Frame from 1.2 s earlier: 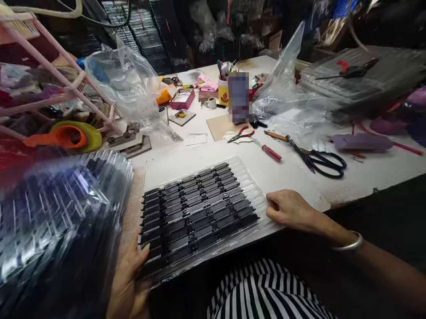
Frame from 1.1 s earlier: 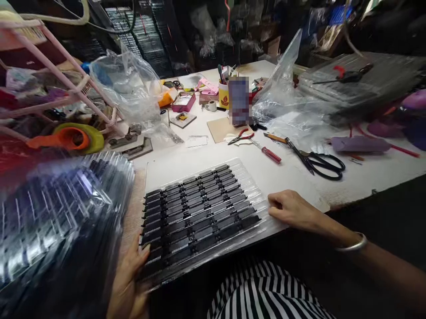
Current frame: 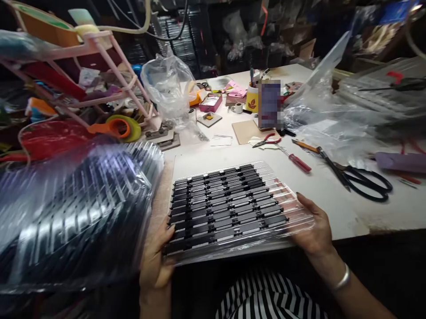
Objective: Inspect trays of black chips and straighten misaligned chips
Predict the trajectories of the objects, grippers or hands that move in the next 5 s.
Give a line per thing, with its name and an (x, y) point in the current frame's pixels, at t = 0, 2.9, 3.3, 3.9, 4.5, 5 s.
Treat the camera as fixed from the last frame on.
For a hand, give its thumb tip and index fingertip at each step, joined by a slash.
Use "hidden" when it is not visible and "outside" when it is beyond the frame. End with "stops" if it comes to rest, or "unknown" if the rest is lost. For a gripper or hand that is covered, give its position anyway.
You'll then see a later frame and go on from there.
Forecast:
clear plastic tray of black chips: (231, 208) (234, 202) (242, 204) (238, 206) stops
left hand: (174, 225)/(172, 208) (154, 228)/(160, 215) (174, 222)/(175, 208) (179, 222)/(174, 209) (176, 225)/(174, 213) (178, 223)/(177, 214)

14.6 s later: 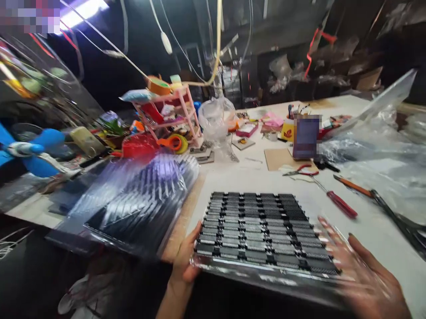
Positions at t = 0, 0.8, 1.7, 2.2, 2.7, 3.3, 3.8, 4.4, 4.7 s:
clear plastic tray of black chips: (268, 235) (263, 231) (262, 230) (267, 227) (268, 229) (260, 225) (259, 223) (260, 216) (258, 218)
left hand: (206, 224)/(219, 219) (204, 231)/(204, 214) (203, 231)/(204, 215) (211, 230)/(211, 212) (210, 230)/(213, 213) (209, 228)/(209, 214) (206, 229)/(205, 213) stops
right hand: (350, 240)/(319, 222) (345, 241)/(327, 221) (348, 236)/(316, 221) (359, 245)/(326, 230) (343, 239)/(317, 228) (335, 235)/(312, 221) (337, 237)/(318, 218) (351, 234)/(314, 218) (337, 234)/(310, 218)

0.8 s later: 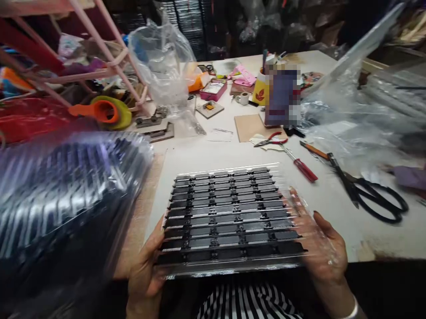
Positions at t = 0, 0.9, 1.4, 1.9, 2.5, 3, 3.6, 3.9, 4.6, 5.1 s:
clear plastic tray of black chips: (236, 215) (235, 214) (240, 210) (241, 213) (233, 210) (231, 208) (232, 201) (230, 202) (230, 203) (236, 198)
left hand: (167, 233)/(166, 210) (166, 233)/(166, 210) (174, 232)/(173, 206) (172, 233)/(175, 209) (171, 231)/(172, 209) (168, 231)/(165, 209) (170, 229)/(165, 208) (166, 232)/(165, 211) (166, 233)/(164, 209) (171, 233)/(168, 208)
right hand: (309, 209)/(294, 191) (312, 204)/(285, 192) (320, 209)/(291, 198) (308, 207)/(285, 198) (302, 205)/(281, 193) (303, 206)/(288, 191) (315, 202)/(284, 191) (303, 204)/(281, 192) (305, 204)/(281, 192) (318, 205)/(291, 193)

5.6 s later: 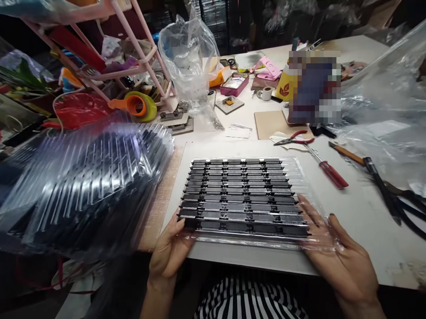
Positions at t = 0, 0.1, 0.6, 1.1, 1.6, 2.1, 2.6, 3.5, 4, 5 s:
left hand: (184, 218)/(184, 196) (182, 218)/(181, 196) (181, 218)/(178, 196) (180, 216)/(178, 196) (180, 215)/(178, 194) (186, 221)/(183, 196) (186, 219)/(185, 195) (182, 218)/(179, 196) (180, 215)/(177, 195) (176, 215)/(179, 197)

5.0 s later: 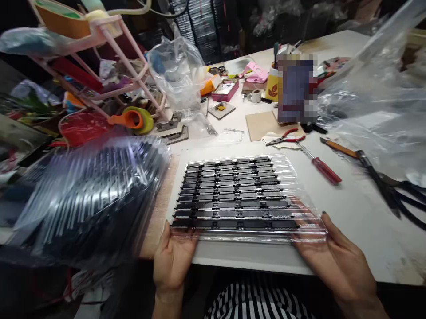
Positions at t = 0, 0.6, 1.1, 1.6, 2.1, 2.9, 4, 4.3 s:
left hand: (172, 222)/(174, 204) (171, 223)/(176, 215) (170, 222)/(174, 204) (171, 221)/(174, 202) (171, 221)/(178, 209) (182, 222)/(179, 208) (173, 221)/(175, 201) (169, 222)/(177, 209)

